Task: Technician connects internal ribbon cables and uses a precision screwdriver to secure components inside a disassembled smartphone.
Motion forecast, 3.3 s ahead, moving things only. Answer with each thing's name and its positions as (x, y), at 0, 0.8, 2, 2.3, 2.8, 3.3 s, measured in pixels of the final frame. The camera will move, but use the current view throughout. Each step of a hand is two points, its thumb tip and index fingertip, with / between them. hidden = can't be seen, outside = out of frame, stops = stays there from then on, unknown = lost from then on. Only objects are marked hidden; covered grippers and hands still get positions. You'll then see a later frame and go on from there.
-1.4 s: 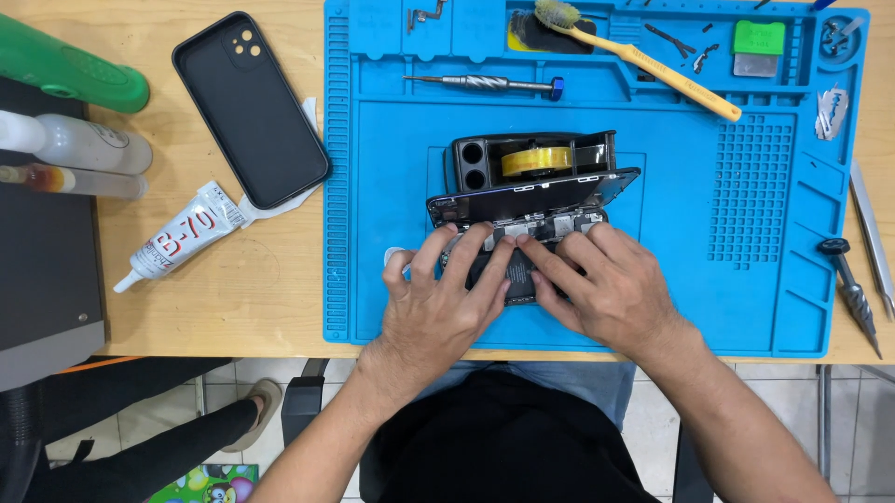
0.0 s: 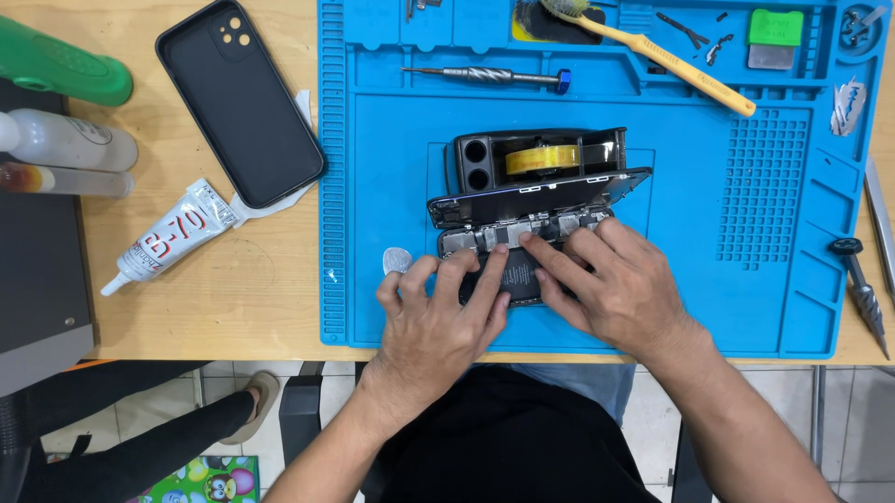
left hand: (499, 293)/(502, 259) (502, 290)/(501, 262) (517, 280)/(512, 239) stops
right hand: (538, 264)/(525, 245) (538, 264)/(527, 247) (550, 269)/(544, 246) (541, 268)/(529, 241) (541, 269)/(530, 239) (566, 266)/(550, 244)

